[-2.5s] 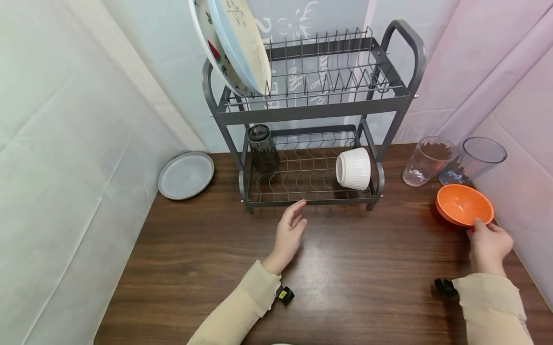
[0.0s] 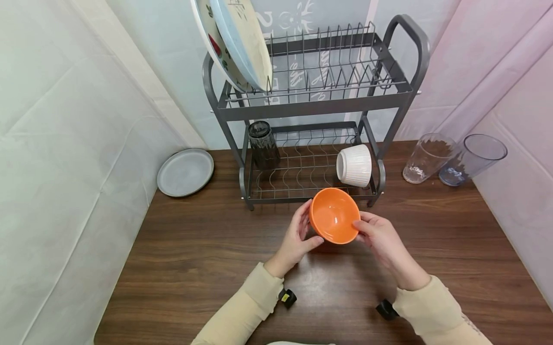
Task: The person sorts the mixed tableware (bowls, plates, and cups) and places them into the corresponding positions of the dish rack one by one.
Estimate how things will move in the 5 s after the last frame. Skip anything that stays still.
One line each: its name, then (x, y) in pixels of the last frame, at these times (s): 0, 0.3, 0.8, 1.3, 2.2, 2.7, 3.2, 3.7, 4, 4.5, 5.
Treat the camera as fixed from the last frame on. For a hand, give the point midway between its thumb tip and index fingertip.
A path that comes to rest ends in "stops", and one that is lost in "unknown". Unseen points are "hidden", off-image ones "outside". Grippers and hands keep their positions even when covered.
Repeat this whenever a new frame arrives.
orange bowl: (334, 216) (330, 214) (332, 208) (323, 186) (318, 166) stops
left hand: (322, 219) (315, 212) (317, 209) (311, 188) (315, 166) (319, 166) (321, 169) (324, 172) (319, 176) (300, 187) (267, 203)
right hand: (354, 220) (352, 220) (355, 213) (380, 192) (387, 171) stops

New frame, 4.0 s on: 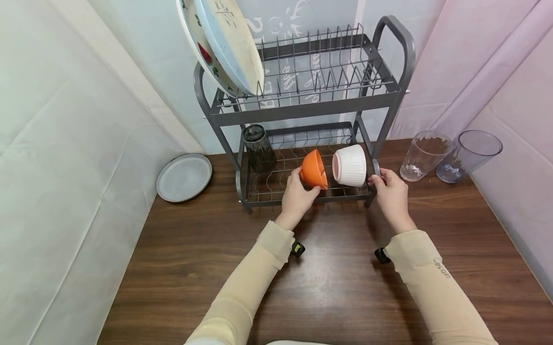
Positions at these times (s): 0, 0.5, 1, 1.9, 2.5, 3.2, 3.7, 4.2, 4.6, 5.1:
gray plate: (184, 177) (184, 177) (184, 177) (184, 177) (184, 177) (183, 178) (187, 181) (186, 178) (178, 183) (167, 196)
left hand: (314, 177) (295, 189) (262, 205) (194, 198) (190, 194) (187, 196) (185, 200) (188, 198) (175, 206) (156, 229)
right hand: (381, 172) (380, 173) (381, 172) (380, 171) (380, 173) (379, 173) (380, 173) (381, 173) (381, 172) (389, 158)

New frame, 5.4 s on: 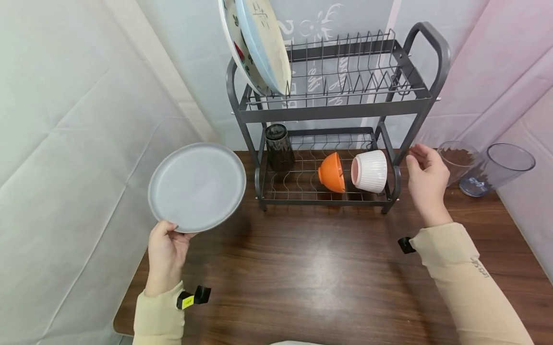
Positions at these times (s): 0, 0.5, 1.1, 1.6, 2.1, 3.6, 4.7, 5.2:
gray plate: (197, 188) (203, 181) (235, 158) (261, 113) (262, 52) (305, 25) (301, 31) (298, 36)
left hand: (175, 227) (176, 214) (191, 166) (214, 125) (222, 74) (289, 41) (283, 15) (280, 30)
right hand: (420, 147) (424, 128) (418, 122) stops

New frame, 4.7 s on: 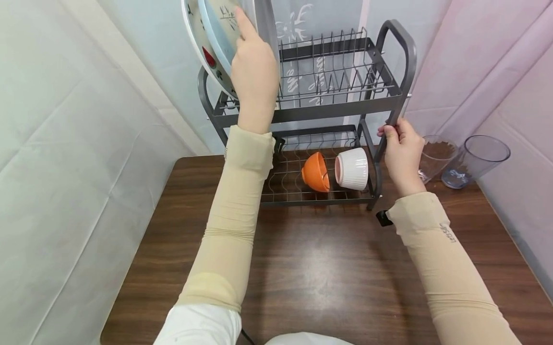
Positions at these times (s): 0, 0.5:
left hand: (247, 18) (245, 33)

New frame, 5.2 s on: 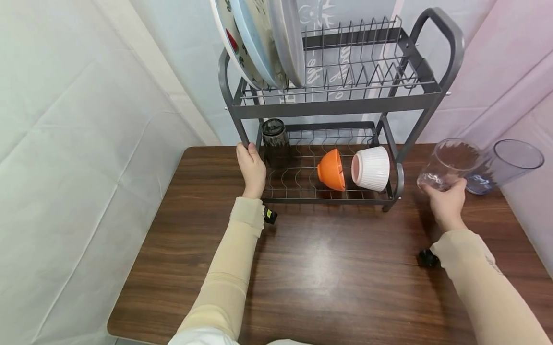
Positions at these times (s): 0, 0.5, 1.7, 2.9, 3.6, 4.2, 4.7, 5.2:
clear colorless glass: (448, 166) (448, 169) (408, 165) (338, 150) (322, 133) (316, 129) (311, 131) (311, 141)
right hand: (442, 178) (442, 182) (420, 175) (367, 154) (348, 130) (339, 122) (322, 117) (314, 121)

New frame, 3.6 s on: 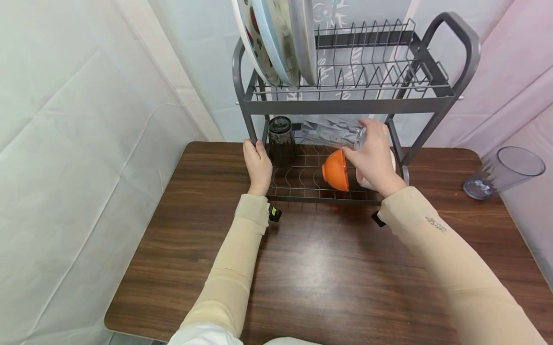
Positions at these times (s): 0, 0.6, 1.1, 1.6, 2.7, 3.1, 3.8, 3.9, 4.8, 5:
clear colorless glass: (333, 132) (327, 128) (321, 130) (319, 140) stops
right hand: (357, 130) (348, 122) (332, 116) (322, 120) (312, 115) (313, 114) (326, 113) (329, 113) (389, 142) (398, 147)

